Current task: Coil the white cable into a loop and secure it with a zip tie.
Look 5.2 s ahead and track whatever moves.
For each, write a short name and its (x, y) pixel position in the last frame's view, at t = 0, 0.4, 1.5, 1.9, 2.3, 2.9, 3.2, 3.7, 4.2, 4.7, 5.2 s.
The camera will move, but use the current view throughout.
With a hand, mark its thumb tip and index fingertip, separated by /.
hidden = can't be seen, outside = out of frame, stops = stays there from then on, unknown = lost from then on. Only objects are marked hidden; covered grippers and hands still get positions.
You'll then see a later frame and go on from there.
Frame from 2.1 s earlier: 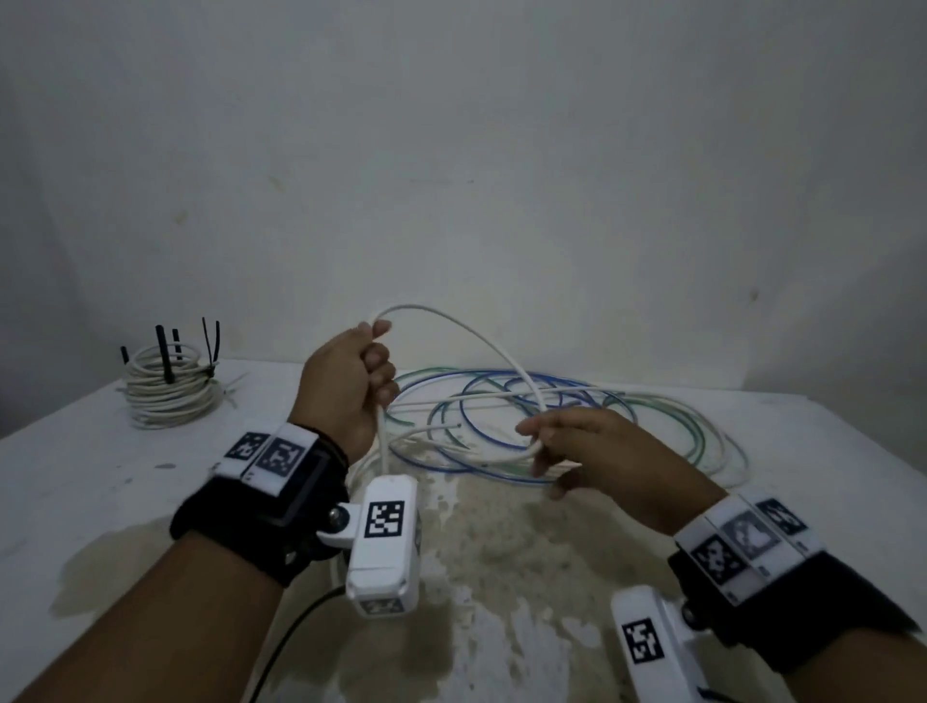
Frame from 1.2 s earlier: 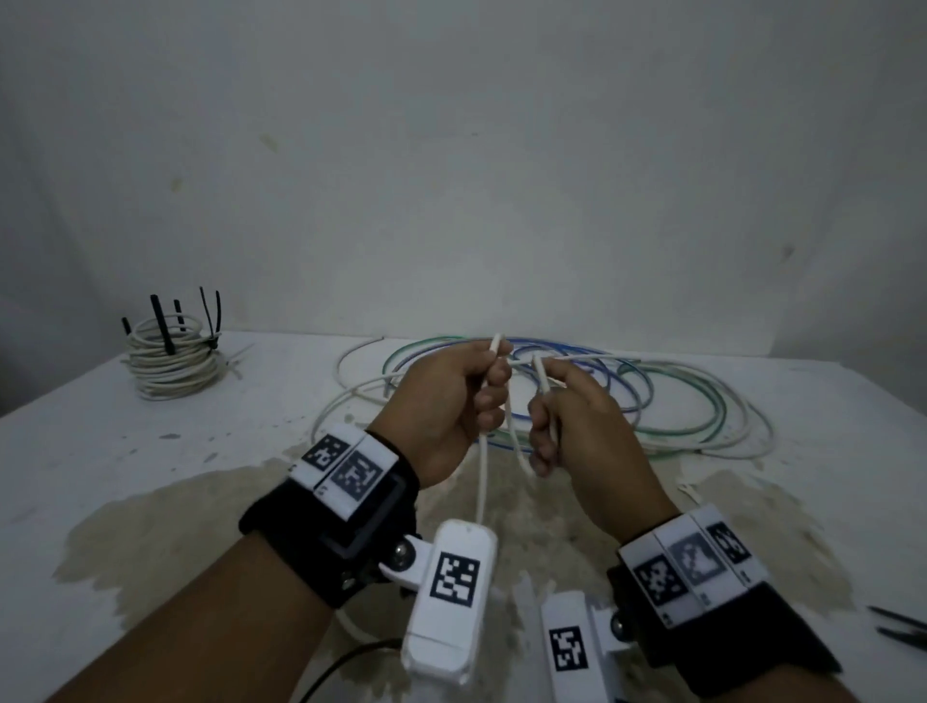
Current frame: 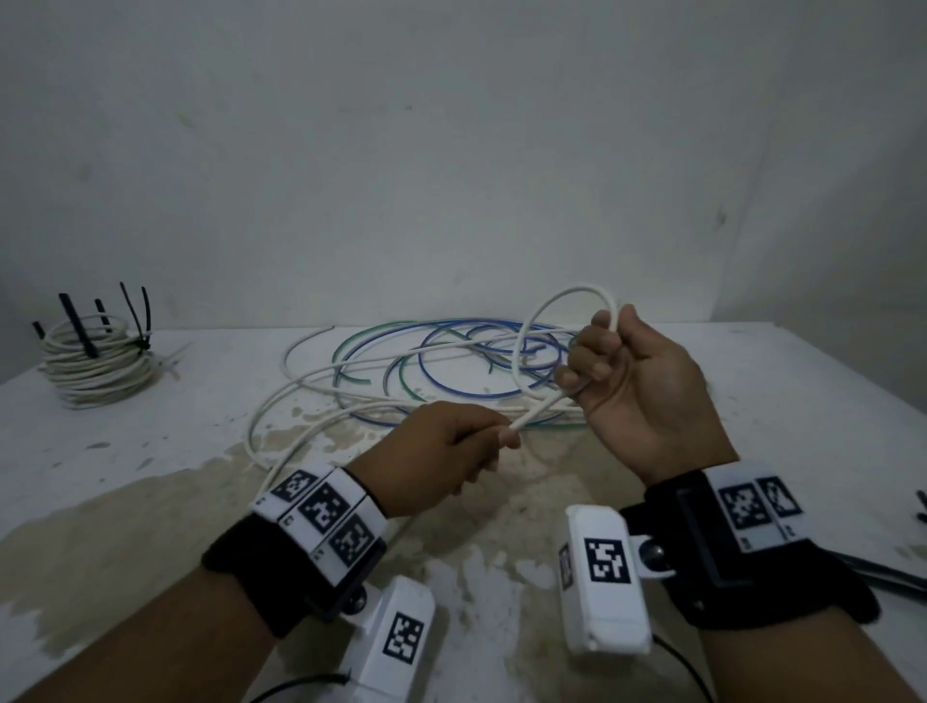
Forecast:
white cable: (543, 394) (582, 371) (476, 310) (509, 357) (537, 376) (508, 334) (400, 363) (362, 383) (357, 377) (325, 339) (287, 340)
left hand: (509, 425)/(514, 449) (470, 416)/(470, 440) (442, 333)/(460, 331) (499, 385)/(507, 381) (509, 445)/(501, 478) (444, 381)/(435, 363) (399, 238)/(405, 291) (350, 287)/(348, 338) (314, 309)/(340, 339) (255, 254)/(264, 283) (200, 301)/(210, 312)
right hand: (621, 306)/(603, 318) (697, 287)/(681, 295) (526, 343)/(495, 370) (522, 350)/(481, 374) (585, 316)/(554, 329) (541, 242)/(511, 274) (384, 253)/(385, 305) (324, 242)/(356, 311) (345, 296)/(319, 317) (389, 293)/(391, 316) (443, 430)/(416, 418)

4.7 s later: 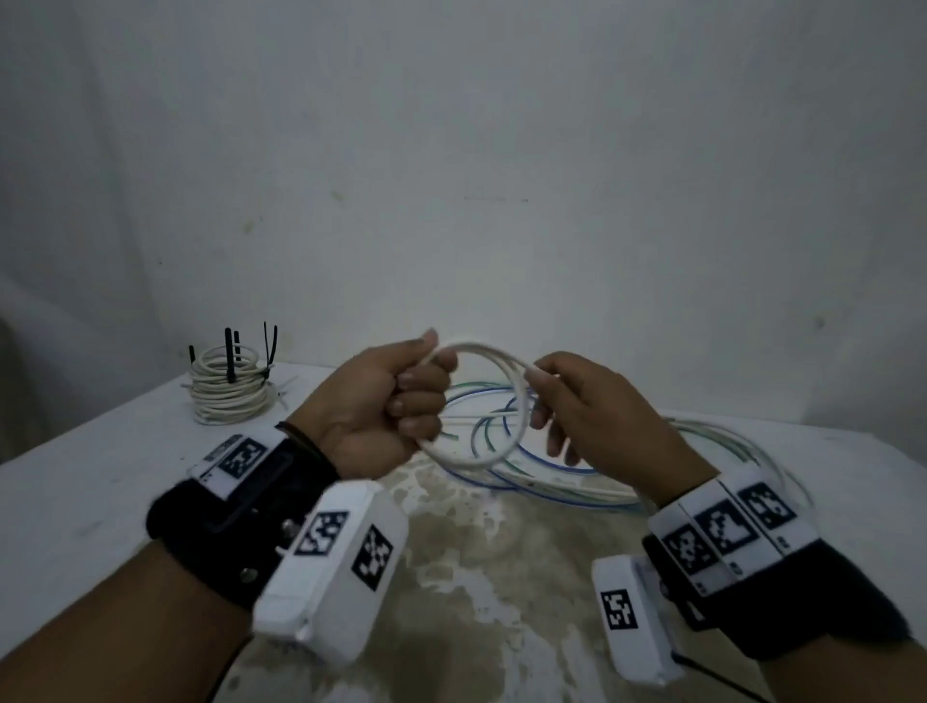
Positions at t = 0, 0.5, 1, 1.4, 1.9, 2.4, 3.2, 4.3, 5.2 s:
white cable: (475, 406) (429, 399) (471, 432) (506, 465) (523, 469) (548, 534) (563, 516) (749, 612) (734, 613)
left hand: (435, 330)/(441, 356) (357, 355)/(370, 366) (421, 363)/(436, 380) (488, 387)/(512, 412) (526, 419)/(533, 464) (540, 433)/(544, 485) (543, 425)/(548, 444) (728, 510)/(743, 542) (691, 524)/(682, 549)
right hand: (530, 372)/(527, 392) (560, 503)/(534, 487) (538, 490)/(545, 513) (532, 457)/(520, 474) (530, 440)/(527, 490) (544, 467)/(527, 425) (591, 442)/(590, 485) (767, 519)/(772, 546) outside

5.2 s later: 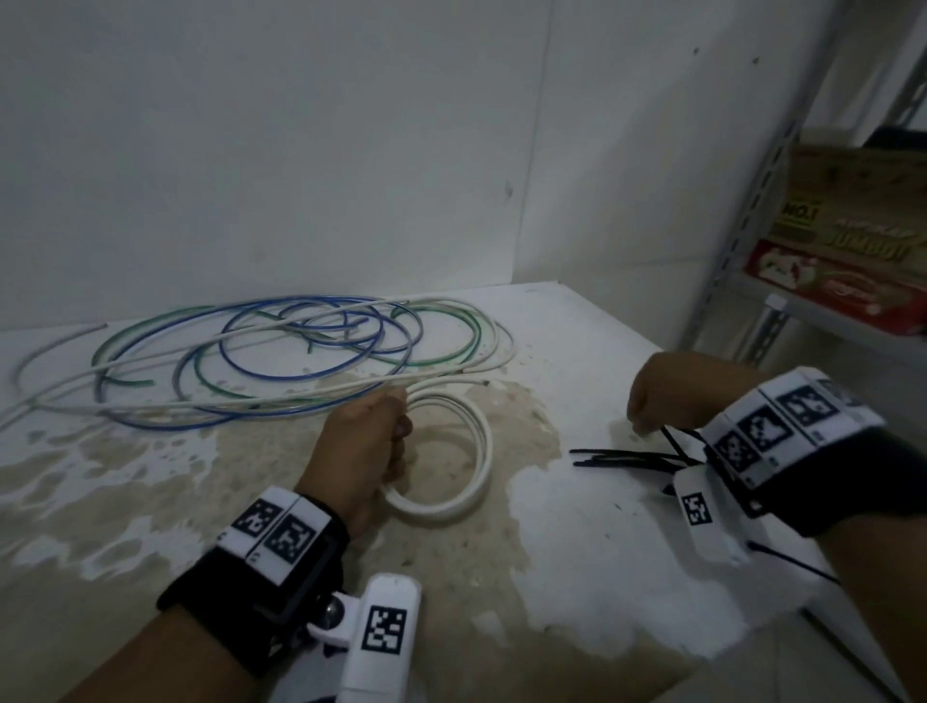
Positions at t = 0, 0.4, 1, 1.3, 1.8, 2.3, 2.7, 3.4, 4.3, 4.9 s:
white cable: (437, 454) (424, 452) (413, 446) (390, 424) (326, 395) (326, 407) (318, 421) (333, 441) (343, 445) (355, 454)
black zip tie: (678, 445) (651, 414) (613, 369) (459, 343) (317, 390) (283, 367) (267, 375) (304, 377) (305, 357) (315, 357)
left hand: (398, 391)/(387, 417) (384, 398)/(383, 412) (369, 397)/(370, 411) (334, 379)/(348, 391) (279, 365)/(314, 367) (295, 364)/(331, 357) (277, 356)/(304, 352) (311, 359)/(330, 344) (326, 366)/(351, 357) (343, 372)/(367, 391)
right hand: (633, 425)/(631, 415) (627, 455)/(629, 430) (621, 355)/(621, 366) (481, 345)/(480, 372) (339, 375)/(328, 395) (334, 383)/(314, 381) (312, 381)/(295, 390) (355, 345)/(337, 323) (350, 358)/(336, 340) (355, 352)/(355, 368)

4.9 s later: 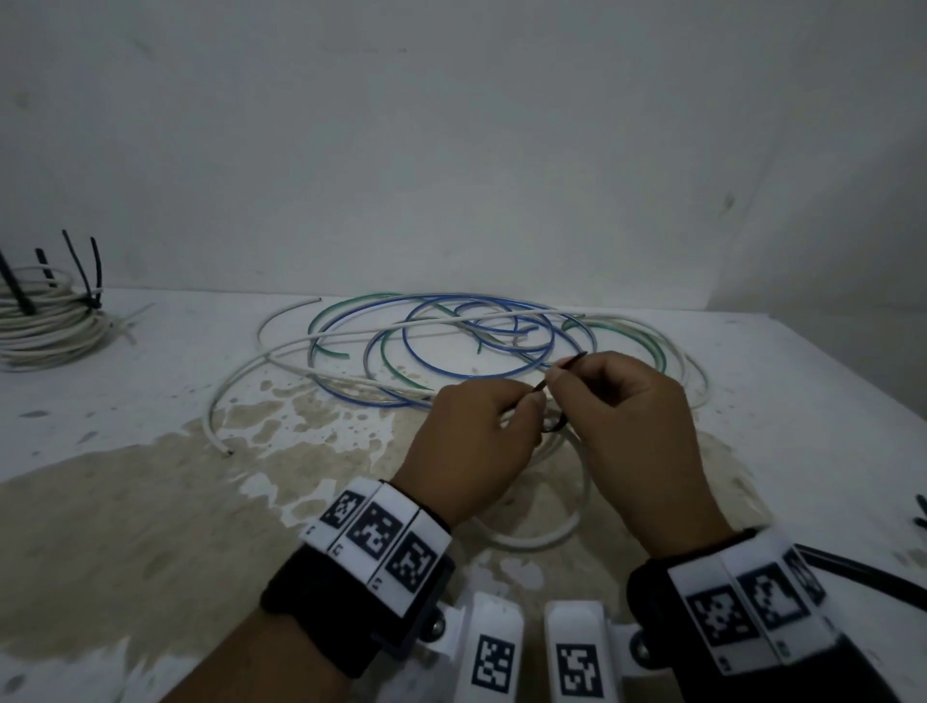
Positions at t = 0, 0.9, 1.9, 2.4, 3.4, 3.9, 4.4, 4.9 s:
white cable: (533, 481) (535, 480) (569, 434) (554, 436) (539, 487) (526, 473) (543, 411) (440, 463)
black zip tie: (553, 383) (555, 374) (646, 345) (632, 345) (578, 375) (536, 362) (520, 308) (341, 376)
left hand: (535, 389)/(551, 413) (557, 386)/(557, 372) (544, 396)/(544, 412) (504, 357)/(536, 387) (541, 397)/(556, 389) (509, 389)/(521, 396) (495, 404)/(507, 405) (377, 414)/(394, 415)
right hand: (550, 369)/(551, 388) (545, 373)/(546, 383) (622, 349)/(604, 354) (608, 352)/(593, 360) (553, 383)/(543, 391) (542, 391)/(542, 374) (590, 371)/(580, 374) (451, 382)/(443, 405)

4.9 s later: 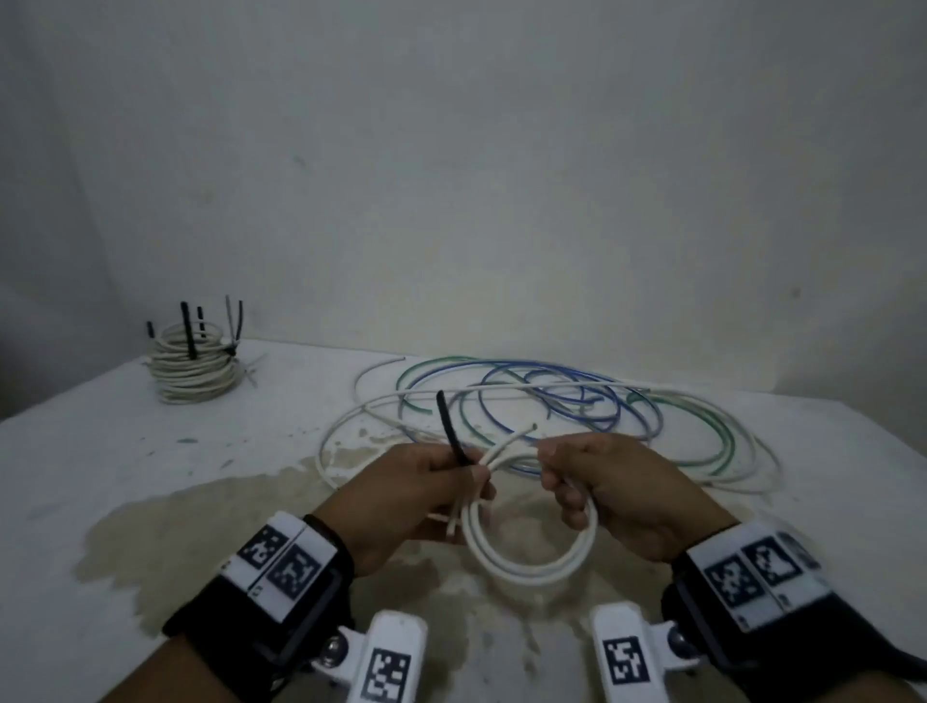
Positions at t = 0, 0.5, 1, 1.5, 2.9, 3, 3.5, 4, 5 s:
white cable: (530, 516) (270, 432) (137, 278) (165, 307) (178, 333) (181, 332) (183, 336) (190, 343) (190, 343)
black zip tie: (450, 432) (164, 414) (36, 280) (99, 299) (125, 315) (130, 313) (123, 325) stops
white cable: (514, 458) (514, 458) (514, 458) (514, 458) (514, 458) (514, 458) (514, 458) (514, 458) (567, 458)
left hand: (480, 467)/(492, 470) (217, 430)/(224, 425) (99, 300)/(102, 289) (145, 323)/(141, 317) (172, 337)/(156, 325) (176, 336)/(161, 326) (174, 344)/(123, 315) (147, 362)/(141, 361) (463, 456)/(463, 448)
right hand: (540, 445)/(533, 464) (306, 426)/(293, 427) (209, 275)/(206, 289) (270, 346)/(263, 350) (277, 364)/(269, 364) (276, 365)/(268, 364) (280, 363)/(273, 363) (320, 379)/(314, 386) (574, 444)/(569, 447)

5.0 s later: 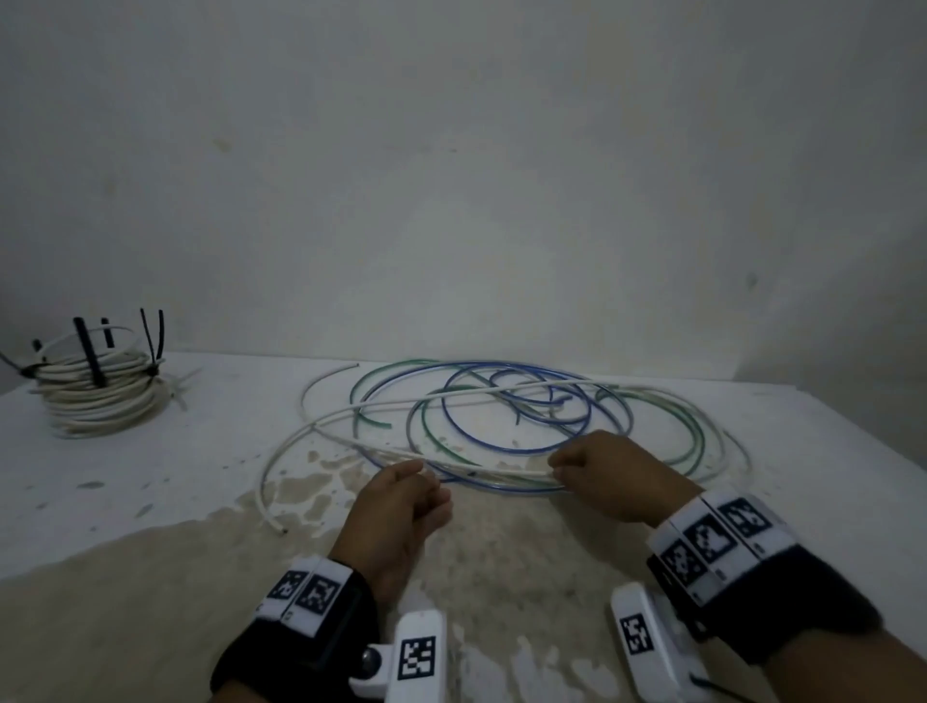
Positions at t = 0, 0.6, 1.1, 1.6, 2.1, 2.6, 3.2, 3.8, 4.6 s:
white cable: (543, 470) (505, 359) (596, 151) (660, 143) (529, 382) (416, 501) (441, 317) (422, 369) (280, 346)
left hand: (431, 479)/(429, 470) (429, 474)/(408, 451) (424, 437)/(383, 401) (365, 365)/(387, 393) (350, 307)/(385, 292) (328, 375)/(357, 393) (387, 404)/(422, 450) (362, 353)/(383, 442) (119, 267)/(179, 310)
right hand: (551, 458)/(545, 459) (515, 347)/(512, 357) (632, 123)/(631, 142) (741, 163)/(721, 185) (555, 392)/(556, 404) (397, 495)/(413, 489) (475, 280)/(475, 299) (507, 309)/(516, 350) (427, 437)/(390, 417)

